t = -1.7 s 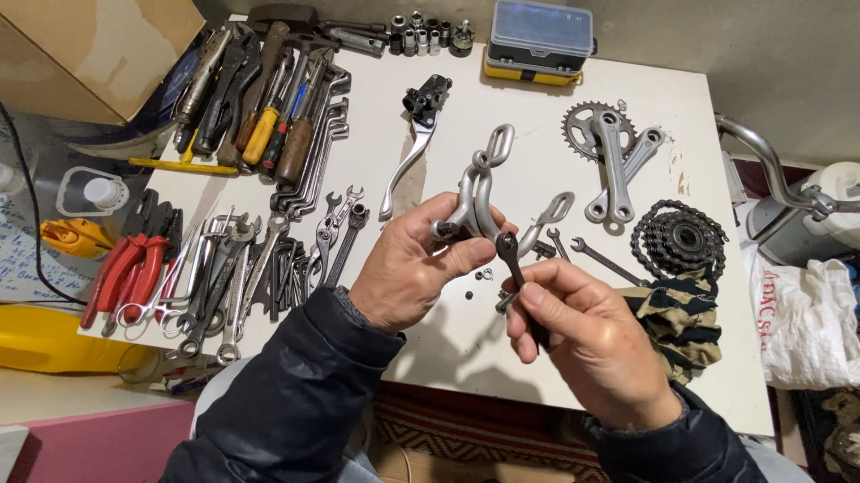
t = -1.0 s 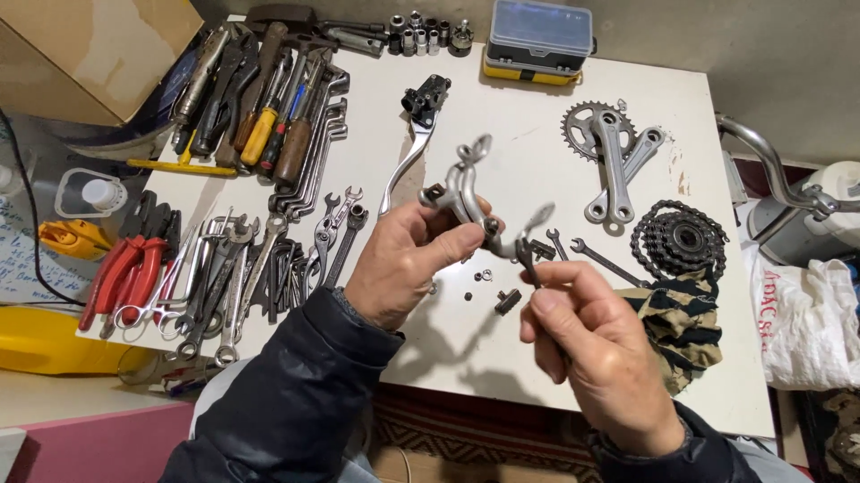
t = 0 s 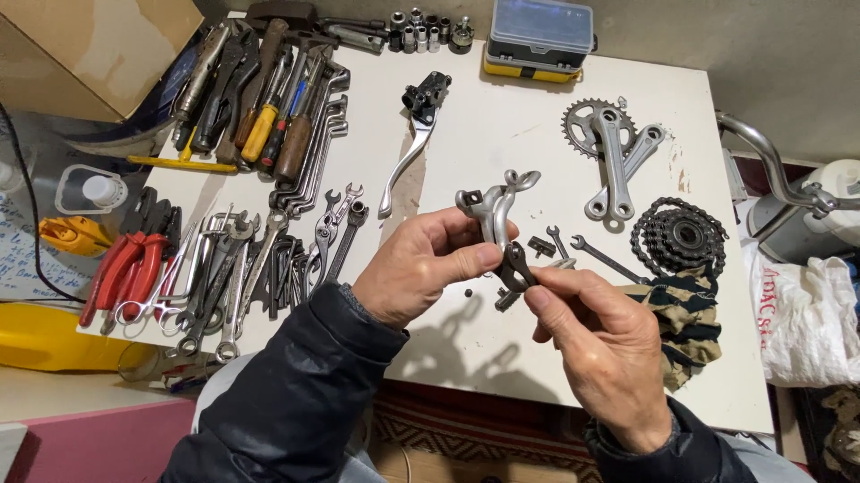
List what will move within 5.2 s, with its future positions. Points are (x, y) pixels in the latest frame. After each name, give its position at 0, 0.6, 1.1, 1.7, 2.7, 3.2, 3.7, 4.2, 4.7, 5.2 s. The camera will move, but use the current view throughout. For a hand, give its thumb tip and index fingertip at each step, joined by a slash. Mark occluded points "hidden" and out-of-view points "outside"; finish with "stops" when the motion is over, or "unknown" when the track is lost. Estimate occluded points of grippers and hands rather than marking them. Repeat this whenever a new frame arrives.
silver bicycle brake caliper: (496, 225) (513, 213) (490, 221) (492, 234) (510, 217) (489, 242) (497, 260) (498, 268) (502, 261) (488, 231)
black open-ended wrench: (533, 284) (518, 328) (531, 272) (526, 273) (526, 319) (581, 259) (565, 267) (561, 270) (558, 267) (525, 267)
left hand: (492, 259)/(510, 235) (496, 258)/(511, 227) (487, 244)/(500, 221) (494, 255)/(506, 238) (491, 258)/(508, 231) (480, 259)/(499, 244) (482, 273)/(510, 260) (484, 280)/(512, 271) (491, 270)/(513, 264) (487, 256)/(500, 226)
right hand: (534, 302)/(527, 276) (528, 293)/(501, 275) (535, 295)/(524, 267) (531, 295)/(521, 264) (530, 293)/(507, 277) (524, 347)/(562, 197) (532, 334)/(539, 220) (522, 338)/(535, 222) (515, 343)/(543, 213) (537, 288)/(522, 266)

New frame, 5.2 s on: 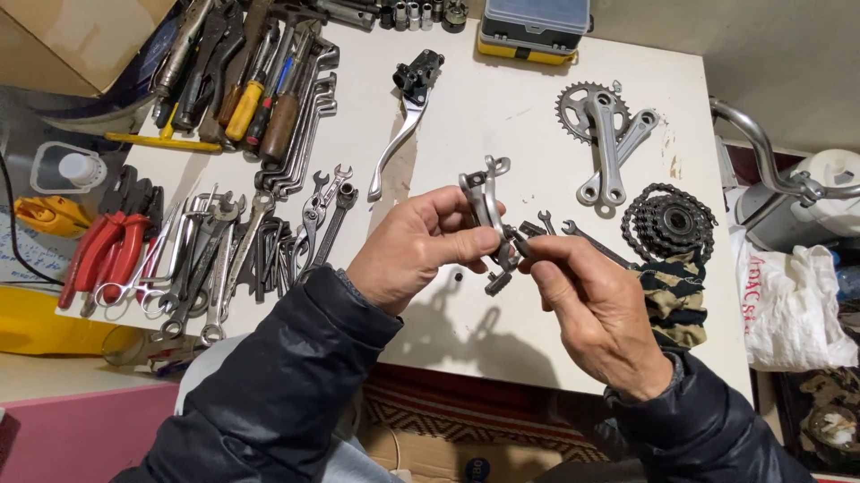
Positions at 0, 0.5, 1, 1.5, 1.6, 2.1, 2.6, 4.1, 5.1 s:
silver bicycle brake caliper: (489, 215) (496, 222) (494, 207) (502, 205) (499, 203) (499, 203) (501, 202) (495, 234) (510, 262)
black open-ended wrench: (527, 252) (523, 261) (526, 259) (536, 293) (528, 255) (530, 255) (530, 252) (536, 318) (536, 318)
left hand: (488, 241)/(502, 210) (502, 257)/(499, 239) (515, 256)/(499, 235) (496, 252)/(502, 238) (506, 255)/(504, 234) (507, 257)/(505, 239) (502, 254)/(505, 233) (491, 237)/(490, 215) (499, 265)/(520, 233)
right hand: (538, 273)/(524, 251) (529, 283)/(517, 267) (531, 271)/(514, 265) (527, 276)/(517, 264) (529, 274)/(519, 262) (532, 277)/(526, 266) (534, 274)/(526, 266) (536, 338)/(551, 229) (534, 337)/(548, 236)

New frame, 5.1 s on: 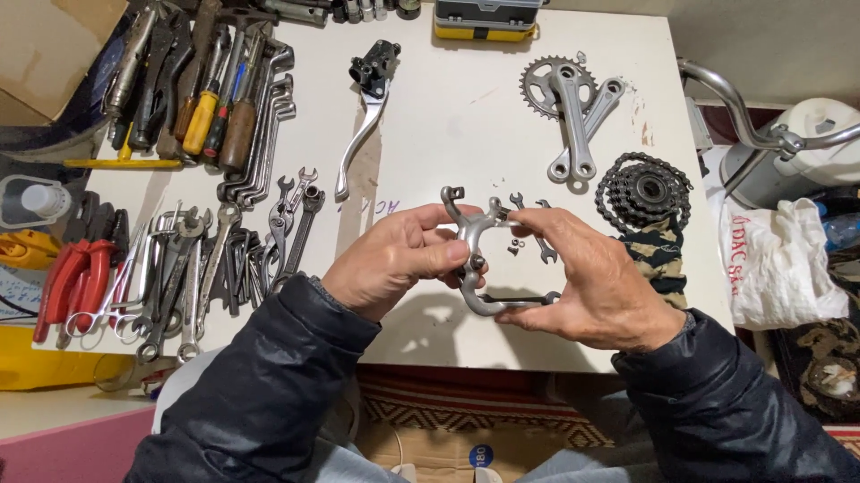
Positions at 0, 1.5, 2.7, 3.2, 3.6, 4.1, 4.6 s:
silver bicycle brake caliper: (473, 248) (483, 224) (411, 191) (382, 201) (390, 205) (407, 207) (430, 219)
small black nut: (421, 272) (421, 272) (421, 272) (417, 271) (428, 255) (447, 228) (433, 229)
left hand: (459, 253)/(481, 218) (483, 270)/(492, 205) (406, 187)/(416, 187) (389, 201)/(387, 215) (395, 207)/(397, 215) (415, 224)/(416, 214) (435, 230)/(436, 222)
right hand: (505, 322)/(507, 218) (541, 242)/(539, 193) (529, 251)/(524, 235) (440, 267)/(437, 265) (431, 271)/(430, 268) (475, 227)/(471, 210) (460, 230)/(455, 212)

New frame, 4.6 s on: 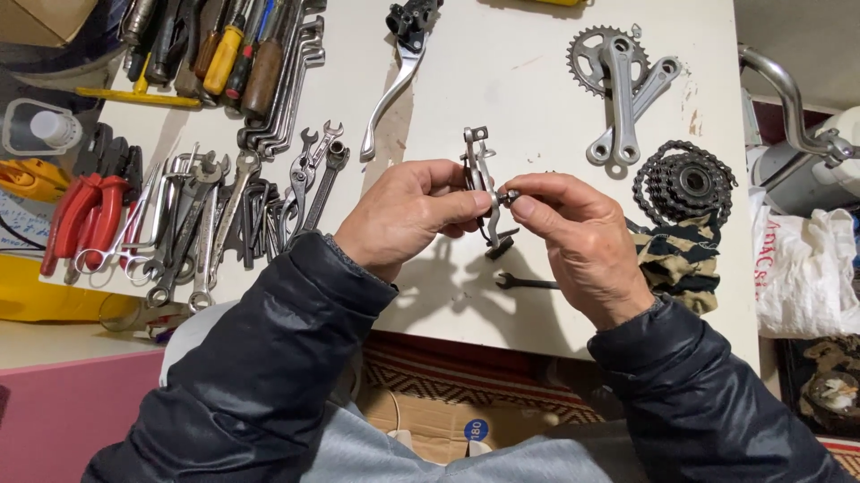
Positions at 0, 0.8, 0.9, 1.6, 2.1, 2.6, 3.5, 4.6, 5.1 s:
silver bicycle brake caliper: (482, 188) (486, 193) (486, 193) (492, 199) (496, 200) (496, 201) (498, 200) (467, 170) (479, 172)
small black nut: (512, 196) (509, 201) (508, 201) (512, 211) (508, 210) (511, 212) (515, 210) (490, 176) (509, 179)
left hand: (488, 201)/(486, 193) (491, 203)/(486, 207) (491, 204)/(487, 208) (498, 217)/(493, 205) (499, 216)/(496, 204) (499, 217)/(494, 205) (500, 217)/(497, 205) (474, 182)/(470, 176) (484, 195)/(482, 178)
right hand: (514, 204)/(510, 184) (518, 205)/(514, 185) (512, 205)/(510, 186) (530, 193)/(506, 207) (524, 211)/(515, 217) (522, 217)/(513, 205) (522, 224)/(513, 200) (541, 292)/(540, 271) (545, 283)/(546, 274)

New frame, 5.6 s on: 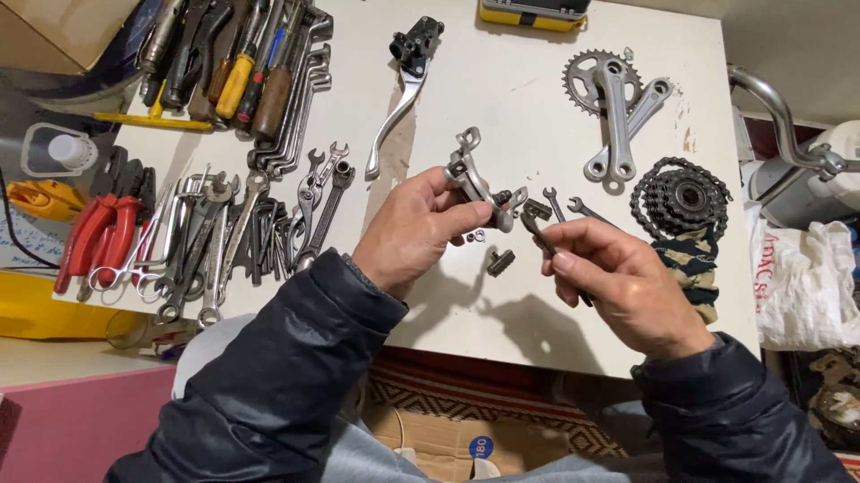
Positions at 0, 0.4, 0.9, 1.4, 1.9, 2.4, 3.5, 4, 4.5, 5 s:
silver bicycle brake caliper: (480, 185) (479, 185) (481, 183) (488, 177) (507, 174) (476, 193) (454, 234) stops
black open-ended wrench: (555, 258) (526, 255) (529, 263) (528, 270) (533, 274) (504, 282) (481, 281) (479, 248) (483, 278) (473, 285)
small black nut: (505, 196) (507, 201) (509, 203) (517, 207) (534, 210) hidden hidden hidden hidden hidden
left hand: (485, 211)/(481, 193) (490, 214)/(485, 195) (495, 216)/(491, 195) (501, 222)/(498, 198) (508, 232)/(513, 199) (494, 220)/(483, 225) (457, 209)/(439, 209) (456, 215)/(440, 223) (454, 215)/(440, 228) (455, 219)/(439, 230)
right hand: (561, 262)/(540, 240) (537, 263)/(520, 244) (532, 260)/(516, 240) (534, 259)/(518, 241) (540, 260)/(524, 242) (503, 257)/(494, 252) (476, 246)/(474, 247) (486, 237)/(480, 239) (480, 262)/(478, 261) (467, 261)/(464, 264)

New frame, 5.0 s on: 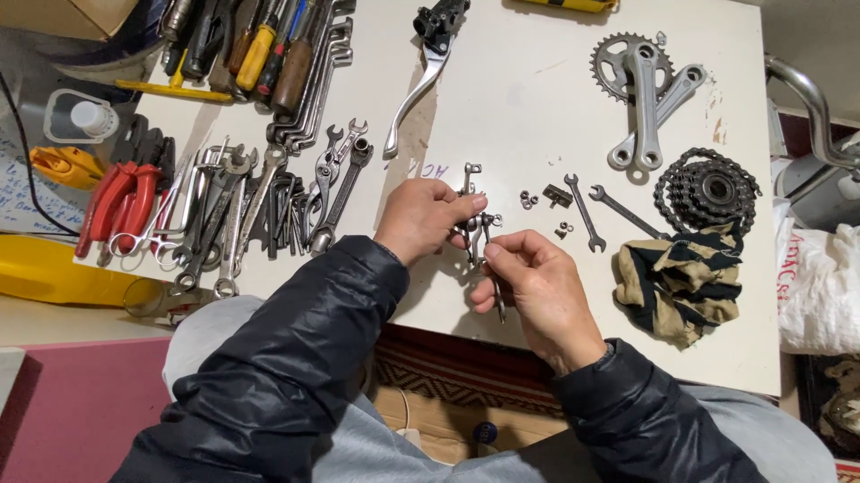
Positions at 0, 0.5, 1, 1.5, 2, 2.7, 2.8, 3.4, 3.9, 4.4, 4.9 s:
silver bicycle brake caliper: (472, 221) (470, 209) (478, 207) (471, 207) (464, 206) (463, 198) (461, 196) (473, 199) stops
black open-ended wrench: (493, 271) (494, 266) (493, 264) (487, 271) (467, 264) (435, 257) (433, 258) (411, 267) (407, 268) (405, 269) hidden
dark open-ended wrench: (628, 213) (628, 213) (628, 213) (628, 213) (619, 207) (621, 206) (632, 191) (530, 206) (514, 214) (518, 212) (511, 216)
left hand: (478, 203)/(460, 214) (482, 224)/(468, 232) (486, 207)/(479, 226) (494, 213)/(488, 238) (481, 209)/(477, 227) (472, 204)/(468, 222) (466, 202)/(468, 223) (476, 213)/(461, 216) (471, 215)/(464, 225) (477, 218)/(467, 221) (472, 216)/(450, 213)
right hand: (489, 247)/(485, 249) (494, 240)/(498, 240) (494, 239)/(491, 240) (489, 240)/(482, 235) (617, 221)/(618, 208) (640, 223)/(631, 210) (644, 204)/(634, 193) (540, 217)/(536, 208) (496, 219)/(491, 211) (496, 214)/(493, 186) (491, 215)/(484, 176)

